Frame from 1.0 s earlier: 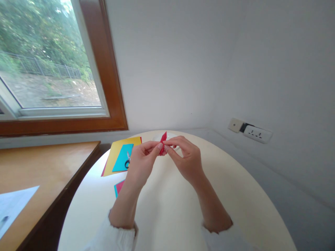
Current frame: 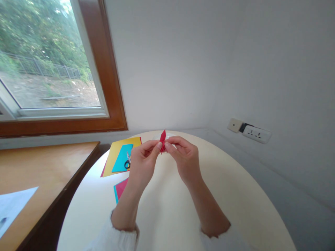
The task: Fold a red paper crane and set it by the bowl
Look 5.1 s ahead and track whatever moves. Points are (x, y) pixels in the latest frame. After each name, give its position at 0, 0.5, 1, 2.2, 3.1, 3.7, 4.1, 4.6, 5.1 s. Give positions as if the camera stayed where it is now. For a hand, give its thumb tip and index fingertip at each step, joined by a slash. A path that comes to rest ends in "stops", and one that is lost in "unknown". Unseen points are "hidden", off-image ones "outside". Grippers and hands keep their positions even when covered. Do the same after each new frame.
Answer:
red paper crane: (163, 142) (163, 141) (163, 140) (152, 139) (155, 139) (159, 139) (160, 140) (165, 142) (165, 142)
left hand: (165, 142)/(168, 144) (165, 143)/(168, 144) (163, 142)/(168, 141) (158, 139)/(158, 144) (161, 139)/(160, 143) (160, 139)/(160, 140) (162, 139)/(161, 140) (166, 144)/(166, 141) (167, 144)/(166, 145)
right hand: (165, 144)/(165, 144) (164, 144)/(167, 143) (163, 142)/(163, 143) (156, 147)/(154, 150) (159, 147)/(157, 149) (163, 145)/(160, 146) (168, 142)/(164, 137) (167, 142)/(163, 143) (168, 143)/(166, 146)

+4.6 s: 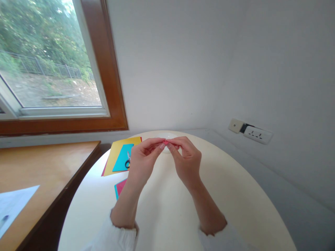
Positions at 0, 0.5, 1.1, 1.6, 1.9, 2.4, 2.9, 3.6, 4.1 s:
left hand: (167, 144)/(167, 141) (168, 144)/(167, 145) (167, 142)/(166, 142) (166, 142)/(165, 144) (166, 143)/(161, 144) (166, 145)/(159, 148) (168, 143)/(163, 141) (168, 143)/(163, 146) (170, 146)/(164, 148)

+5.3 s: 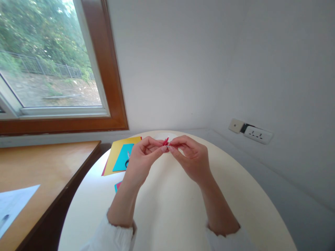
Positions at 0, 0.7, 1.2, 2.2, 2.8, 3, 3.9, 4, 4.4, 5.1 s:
right hand: (170, 147)/(169, 147) (170, 147)/(170, 148) (171, 146)/(169, 147) (169, 146)/(166, 145) (169, 143)/(167, 144) (169, 143)/(167, 144) (171, 143)/(169, 146) (171, 142)/(170, 145) (171, 142)/(167, 146) (171, 143)/(169, 139)

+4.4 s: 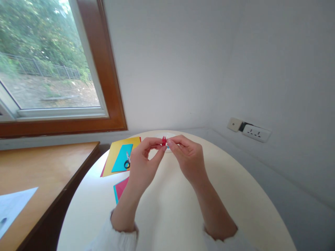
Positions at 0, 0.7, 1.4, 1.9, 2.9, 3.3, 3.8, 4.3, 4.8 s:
red paper crane: (164, 142) (163, 141) (164, 145) (164, 146) (163, 144) (160, 143) (157, 143) stops
left hand: (166, 146)/(164, 144) (166, 144)/(162, 143) (167, 147)/(163, 143) (167, 145)/(163, 141) (170, 144)/(160, 140) (167, 143)/(157, 140) (167, 144)/(154, 140) stops
right hand: (168, 141)/(164, 146) (168, 143)/(166, 138) (170, 145)/(169, 150) (170, 146)/(168, 151) (170, 145)/(168, 152) (168, 145)/(166, 148) stops

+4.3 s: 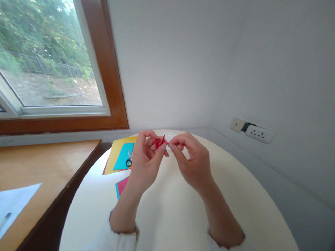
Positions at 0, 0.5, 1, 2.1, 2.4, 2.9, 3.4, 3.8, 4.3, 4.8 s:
left hand: (170, 143)/(158, 140) (170, 142)/(155, 141) (169, 141)/(155, 140) (169, 140)/(153, 142) (168, 141)/(151, 143) stops
right hand: (172, 143)/(170, 148) (169, 144)/(168, 149) (170, 143)/(168, 148) (171, 143)/(167, 149) (170, 145)/(167, 149) (169, 143)/(168, 147) (170, 144)/(168, 148) (172, 142)/(169, 147) (170, 141)/(169, 146) (169, 140)/(172, 142)

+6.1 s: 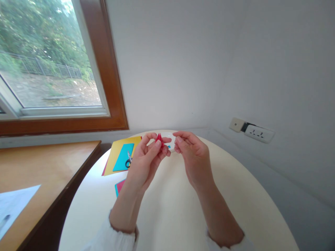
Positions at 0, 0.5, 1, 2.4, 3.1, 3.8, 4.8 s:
red paper crane: (159, 140) (159, 143) (161, 141) (166, 143) (165, 141) (164, 140) (167, 140)
left hand: (165, 141)/(159, 139) (160, 139)/(159, 139) (162, 142)/(159, 142) (165, 143)/(164, 141) (166, 144)/(167, 145) (164, 140)/(162, 141) (163, 146)/(166, 146)
right hand: (177, 138)/(172, 136) (173, 138)/(170, 139) (168, 144)/(168, 143) (169, 144)/(169, 144) (170, 142)/(167, 144) (171, 145)/(167, 147) (171, 142)/(170, 140)

